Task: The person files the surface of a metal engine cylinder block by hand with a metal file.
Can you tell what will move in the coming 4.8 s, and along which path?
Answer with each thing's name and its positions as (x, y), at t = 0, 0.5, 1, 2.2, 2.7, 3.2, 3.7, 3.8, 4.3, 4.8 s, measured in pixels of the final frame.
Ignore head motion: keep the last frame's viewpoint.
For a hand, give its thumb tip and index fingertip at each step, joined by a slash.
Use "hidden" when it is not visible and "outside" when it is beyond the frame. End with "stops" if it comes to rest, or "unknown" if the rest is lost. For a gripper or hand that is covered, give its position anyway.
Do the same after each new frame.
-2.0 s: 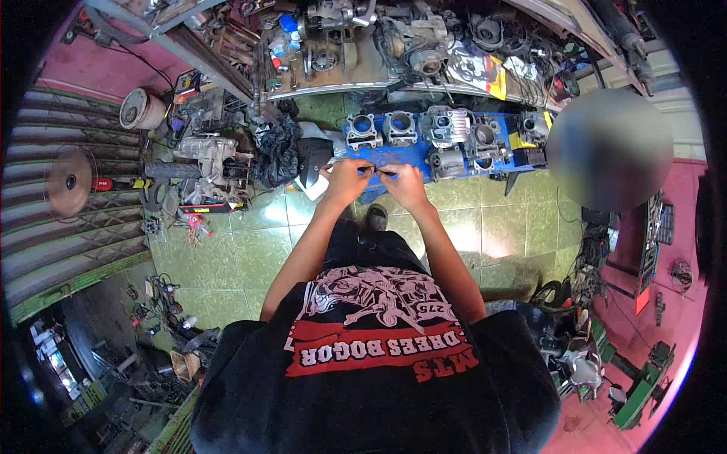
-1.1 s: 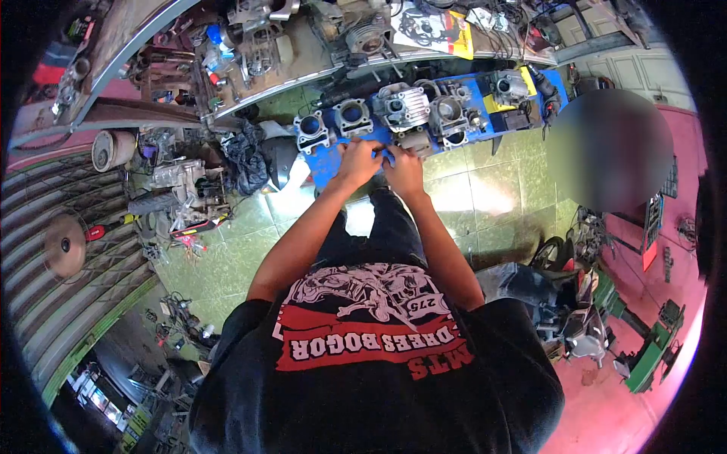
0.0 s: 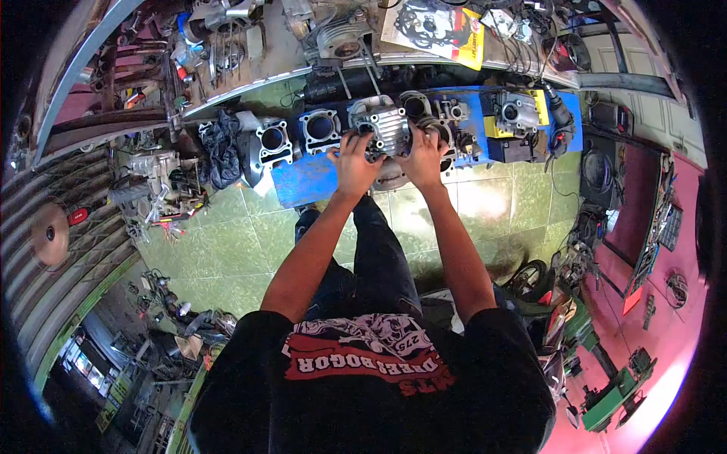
silver finned cylinder head: (383, 128) (383, 129) (379, 129) (256, 175) (110, 169) hidden hidden hidden hidden hidden
left hand: (382, 158)/(372, 133) (386, 160)/(371, 134) (376, 161)/(365, 135) (248, 222)/(225, 188) (122, 233)/(80, 213) unknown
right hand: (395, 156)/(411, 121) (396, 155)/(410, 127) (390, 158)/(404, 130) (270, 212)/(271, 180) (132, 214)/(93, 189) unknown

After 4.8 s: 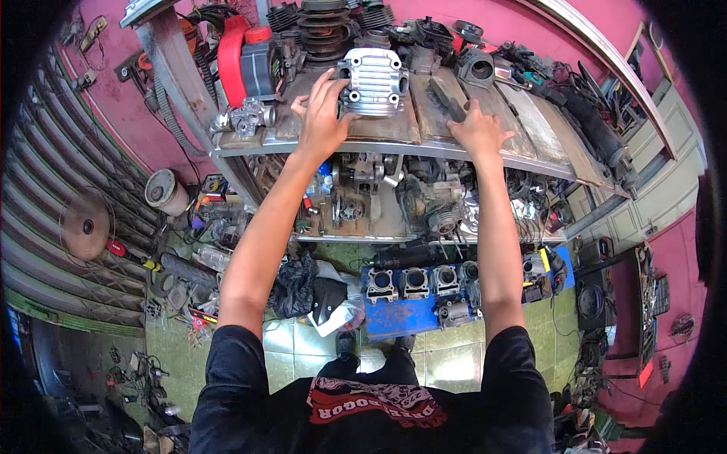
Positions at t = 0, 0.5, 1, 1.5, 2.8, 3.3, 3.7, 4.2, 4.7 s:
long-handled wire brush: (453, 106) (458, 107) (448, 82) (358, 90) (376, 94) (362, 96) (387, 101) stops
right hand: (451, 125)/(473, 105) (457, 124)/(473, 130) (446, 111)/(467, 98) (368, 138)/(368, 106) (374, 138)/(381, 109) (364, 140)/(370, 111) (379, 150)/(390, 118) (372, 144)/(389, 112) (376, 149)/(389, 118)

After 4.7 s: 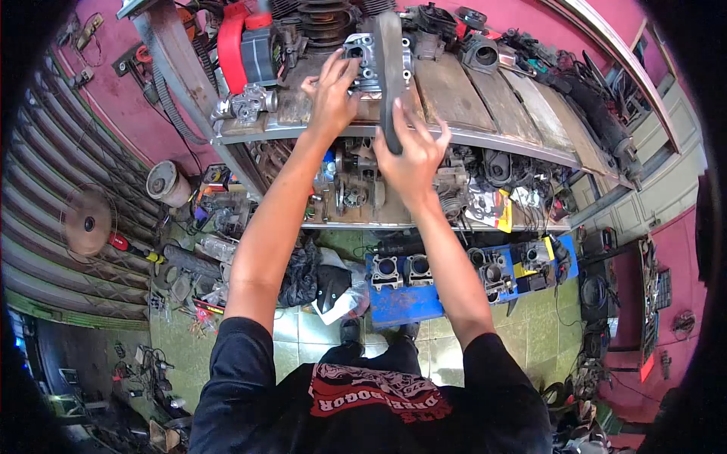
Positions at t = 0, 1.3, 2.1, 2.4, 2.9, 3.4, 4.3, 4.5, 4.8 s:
long-handled wire brush: (391, 82) (392, 93) (400, 86) (395, 131) (413, 133) (407, 126) (383, 114) (388, 145) (431, 97)
right hand: (381, 131)/(395, 100) (386, 145)/(397, 114) (388, 134)/(405, 105) (382, 177)/(401, 150) (401, 174)/(420, 149) (383, 154)/(406, 139) (371, 160)/(389, 132) (377, 189)/(395, 162) (420, 120)/(440, 103)

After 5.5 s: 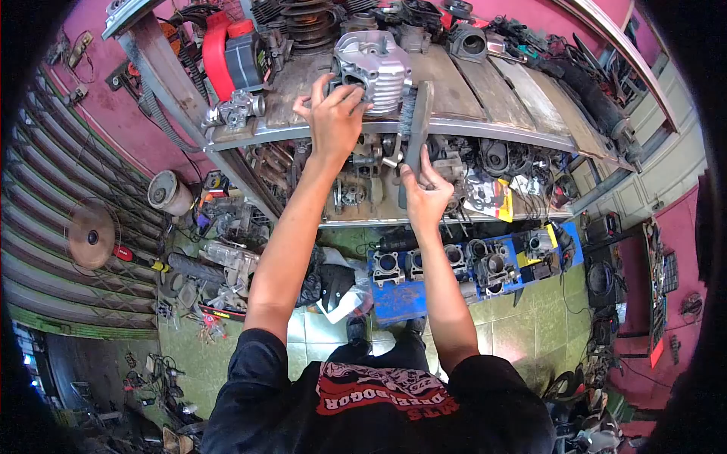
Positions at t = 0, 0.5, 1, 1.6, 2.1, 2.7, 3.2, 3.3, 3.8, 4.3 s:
long-handled wire brush: (417, 141) (416, 136) (433, 99) (351, 62) (350, 88) (347, 66) (347, 49) (350, 53) (364, 35) (359, 72)
left hand: (368, 105)/(362, 92) (359, 102)/(353, 93) (372, 107)/(325, 67) stops
right hand: (402, 168)/(419, 146) (406, 163)/(422, 140) (426, 143)/(443, 114) (355, 110)/(364, 79) (347, 133)/(354, 99) (347, 121)/(357, 86) (345, 92)/(356, 59) (348, 92)/(367, 67) (360, 76)/(388, 76) (358, 112)/(372, 74)

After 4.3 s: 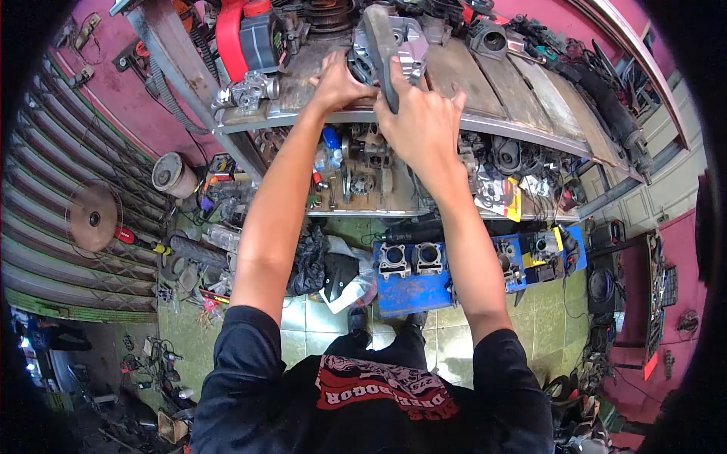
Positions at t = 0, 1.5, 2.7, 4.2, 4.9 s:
long-handled wire brush: (385, 59) (385, 101) (380, 133) (450, 90) (390, 121)
right hand: (381, 100)/(398, 62) (381, 147)/(394, 108) (378, 179)/(391, 140) (428, 118)/(462, 91) (380, 168)/(399, 129)

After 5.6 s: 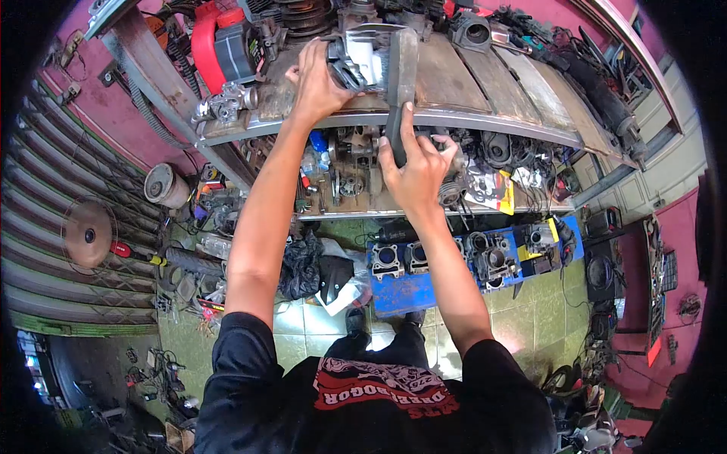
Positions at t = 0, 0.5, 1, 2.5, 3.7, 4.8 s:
long-handled wire brush: (401, 96) (402, 90) (387, 108) (357, 74) (356, 88) (360, 116)
left hand: (359, 88)/(324, 40) (347, 71)/(343, 27) (357, 83)/(326, 39) (342, 84)/(327, 36) (327, 81)/(334, 42) (330, 79)/(324, 35)
right hand: (386, 143)/(406, 104) (386, 133)/(408, 95) (376, 155)/(392, 116) (351, 122)/(360, 79) (352, 137)/(362, 97) (356, 158)/(362, 122)

